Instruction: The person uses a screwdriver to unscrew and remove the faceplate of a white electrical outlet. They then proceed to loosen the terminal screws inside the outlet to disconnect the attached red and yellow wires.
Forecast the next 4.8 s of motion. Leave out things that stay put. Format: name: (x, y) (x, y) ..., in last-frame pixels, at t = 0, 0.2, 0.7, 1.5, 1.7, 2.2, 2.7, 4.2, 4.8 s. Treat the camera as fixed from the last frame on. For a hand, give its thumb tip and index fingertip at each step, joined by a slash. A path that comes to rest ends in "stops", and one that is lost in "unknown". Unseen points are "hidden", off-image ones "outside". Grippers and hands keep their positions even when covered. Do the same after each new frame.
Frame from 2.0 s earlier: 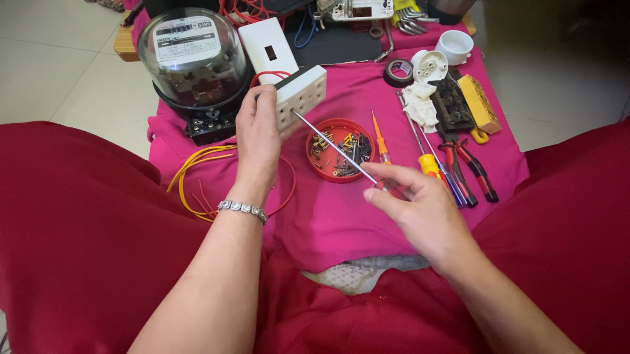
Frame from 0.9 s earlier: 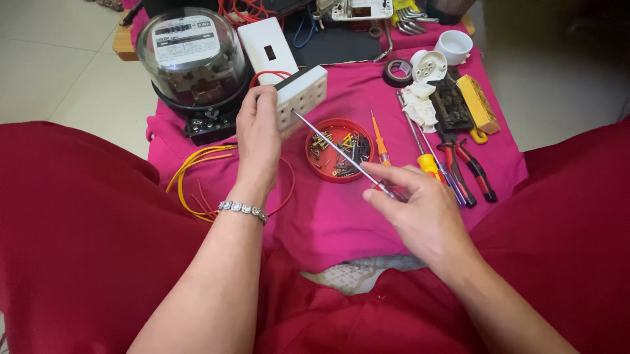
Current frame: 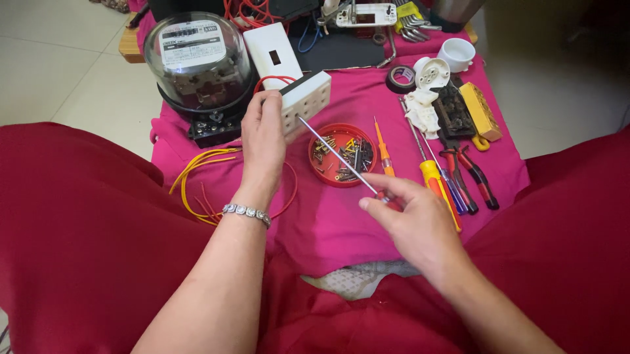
long red-handled screwdriver: (359, 176) (356, 184) (358, 180) (362, 177) (362, 177) (364, 189) (364, 188) (363, 165) (377, 165)
white outlet faceplate: (302, 105) (300, 104) (301, 105) (301, 106) (305, 106) (312, 110) (305, 109) (319, 111) (303, 107)
black outlet base with brass terminals: (291, 87) (289, 86) (290, 86) (290, 87) (294, 87) (305, 93) (298, 92) (312, 101) (296, 95)
long red wire: (271, 78) (269, 76) (270, 77) (270, 78) (271, 78) (268, 83) (265, 82) (257, 93) (247, 91)
left hand: (280, 93)/(286, 92) (277, 93)/(283, 90) (278, 93)/(284, 90) (277, 90)/(285, 90) (280, 92)/(288, 92) (290, 98)/(296, 94) (284, 98)/(292, 95) (308, 109)/(311, 104) (290, 103)/(295, 100)
right hand: (364, 210)/(364, 183) (370, 200)/(355, 184) (371, 189)/(359, 183) (370, 203)/(370, 180) (377, 180)/(361, 194) (362, 189)/(356, 195) (353, 180)/(350, 177) (324, 123)/(330, 132) (343, 158)/(347, 159)

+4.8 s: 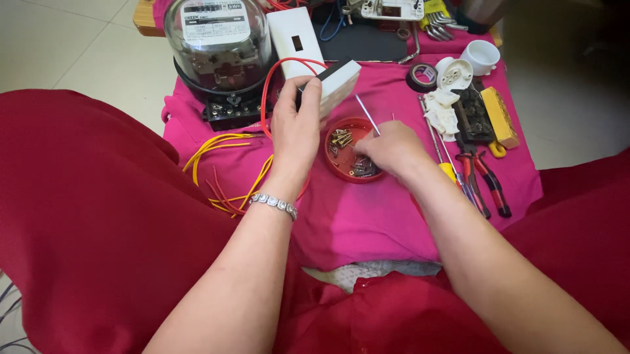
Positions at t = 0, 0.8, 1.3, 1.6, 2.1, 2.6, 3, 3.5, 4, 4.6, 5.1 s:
long red-handled screwdriver: (392, 159) (391, 152) (376, 147) (389, 152) (419, 144) (505, 142) (507, 142) (400, 169) (391, 173) (395, 182) (406, 185)
white outlet faceplate: (335, 90) (340, 94) (351, 94) (359, 99) (391, 94) (487, 103) (482, 118) stops
black outlet base with brass terminals: (323, 79) (330, 80) (338, 81) (330, 85) (327, 76) (337, 83) (336, 85) (327, 84) (338, 87) (325, 85) (317, 85)
long red wire: (273, 70) (271, 74) (273, 73) (273, 84) (288, 81) (303, 78) (304, 77) hidden hidden (306, 188) (311, 185)
left hand: (317, 86)/(320, 83) (324, 89)/(328, 78) (325, 93)/(331, 78) (305, 78)/(315, 75) (297, 73)/(306, 79) (309, 91)/(321, 83) (310, 86)/(320, 84) (314, 86)/(311, 84) (326, 86)/(324, 83) (314, 82)/(312, 78) (311, 80)/(307, 75)
right hand: (358, 149)/(361, 151) (355, 95)/(357, 118) (339, 90)/(345, 109) (366, 90)/(355, 108) (403, 83)/(398, 104) (470, 113)/(508, 117) (476, 117)/(513, 114) (368, 140)/(360, 159) (351, 143)/(349, 164) (358, 170)/(354, 161) (420, 203)/(404, 180)

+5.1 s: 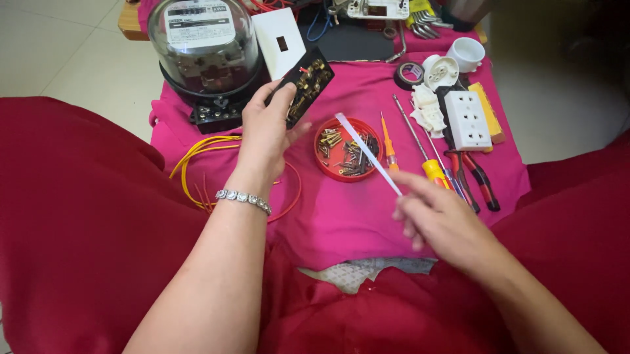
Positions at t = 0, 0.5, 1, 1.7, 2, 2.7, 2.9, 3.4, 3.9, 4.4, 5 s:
long red-handled screwdriver: (392, 184) (381, 169) (380, 169) (380, 171) (383, 169) (383, 164) (382, 165) (383, 166) (385, 166) stops
black outlet base with brass terminals: (300, 88) (310, 97) (311, 98) (311, 97) (312, 99) (310, 95) stops
long red wire: (298, 187) (291, 80) (292, 80) (292, 77) (292, 77) (289, 76) stops
left hand: (293, 83)/(290, 78) (300, 101)/(304, 88) (299, 103)/(306, 87) (308, 97)/(310, 96) (310, 100)/(311, 102) (310, 100)/(309, 96) (310, 98)/(311, 95) (312, 99)/(309, 90) (311, 99)/(308, 89) (313, 98)/(309, 90) (308, 97)/(304, 88)
right hand: (405, 202)/(390, 180) (388, 198)/(375, 161) (392, 188)/(375, 162) (391, 192)/(375, 166) (393, 197)/(382, 163) (394, 196)/(385, 163) (402, 185)/(384, 175) (388, 197)/(388, 169) (389, 192)/(391, 163) (394, 180)/(390, 164) (402, 179)/(393, 168)

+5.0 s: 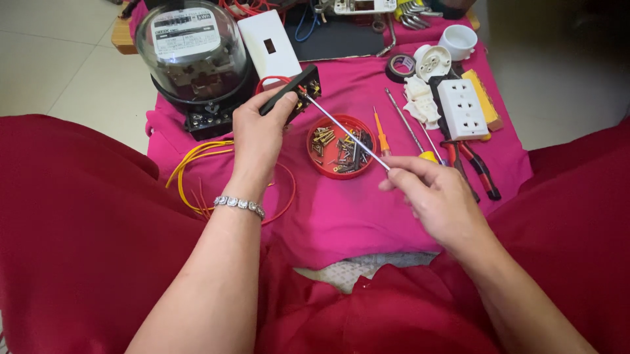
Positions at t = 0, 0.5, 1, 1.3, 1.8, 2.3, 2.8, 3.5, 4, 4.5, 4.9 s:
long red-handled screwdriver: (377, 158) (374, 157) (375, 154) (372, 157) (374, 160) (375, 159) (385, 104) (372, 91) (363, 91) (367, 93) (367, 95)
black outlet base with brass terminals: (291, 95) (290, 93) (289, 91) (291, 92) (294, 93) (296, 94) (320, 111) (319, 110) (316, 116) stops
long red wire: (270, 78) (269, 76) (268, 76) (269, 76) (271, 78) (273, 81) (287, 196) (288, 194) (290, 192) (290, 199) (291, 198)
left hand: (293, 97)/(289, 89) (293, 96)/(287, 89) (291, 95)/(287, 88) (293, 95)/(288, 89) (297, 99)/(294, 91) (296, 95)/(291, 89) (312, 99)/(312, 96) (324, 113)/(313, 107) (317, 116)/(308, 119) (309, 112)/(306, 118) (317, 116)/(311, 119)
right hand: (391, 175)/(383, 163) (387, 177)/(380, 162) (388, 182)/(387, 158) (384, 181)/(379, 164) (385, 193)/(385, 164) (384, 190)/(380, 157) (369, 107)/(372, 105) (345, 114)/(345, 107) (340, 126)/(342, 115) (342, 124)/(343, 114) (344, 123)/(344, 114)

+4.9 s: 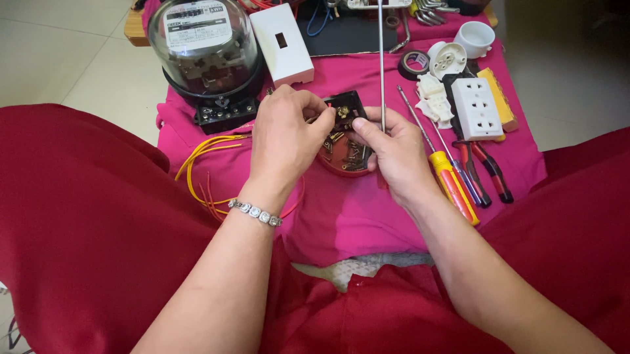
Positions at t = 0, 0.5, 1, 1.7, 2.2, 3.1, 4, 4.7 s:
long red-handled screwdriver: (382, 93) (374, 93) (377, 97) (387, 104) (378, 93) (362, 95) (370, 96) (383, 102)
left hand: (331, 113)/(324, 116) (324, 113)/(315, 115) (322, 112)/(314, 120) (325, 105)/(328, 108) (321, 111)/(321, 115) (316, 107)/(311, 115) (317, 114)/(307, 118) (321, 100)/(317, 108)
right hand: (357, 121)/(357, 112) (349, 129)/(350, 121) (348, 128)/(349, 120) (359, 120)/(358, 118) (355, 126)/(356, 121) (348, 135)/(347, 128) (348, 131)/(349, 128) (348, 122)/(350, 119)

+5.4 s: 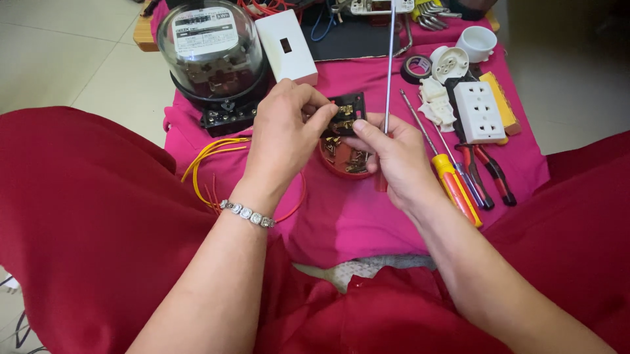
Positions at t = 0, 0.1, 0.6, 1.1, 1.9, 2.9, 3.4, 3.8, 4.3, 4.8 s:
long red-handled screwdriver: (388, 96) (386, 95) (388, 100) (401, 107) (367, 137) (355, 96) (380, 113) (378, 118) (377, 126) (373, 128)
black outlet base with brass terminals: (333, 116) (332, 118) (331, 113) (344, 110) (322, 146) (335, 180) (346, 176) (365, 190) (373, 187) (371, 192)
long red wire: (303, 191) (305, 190) (301, 199) (344, 99) (316, 113) (340, 124) (353, 130) (359, 136) (362, 134) (358, 140)
left hand: (332, 110)/(329, 111) (330, 113)/(326, 117) (325, 102)/(320, 104) (341, 106)/(332, 102) (306, 90)/(308, 95) (333, 105)/(337, 109) (357, 112)/(356, 112) (353, 113)/(357, 109) (356, 108)/(357, 103) (350, 108)/(352, 104)
right hand: (356, 124)/(356, 120) (356, 128)/(358, 123) (355, 120)/(355, 118) (373, 120)/(367, 115) (342, 143)/(347, 138) (336, 132)/(337, 133) (356, 128)/(354, 129) (364, 132)/(354, 140) (370, 128)/(358, 135) (368, 134)/(357, 142)

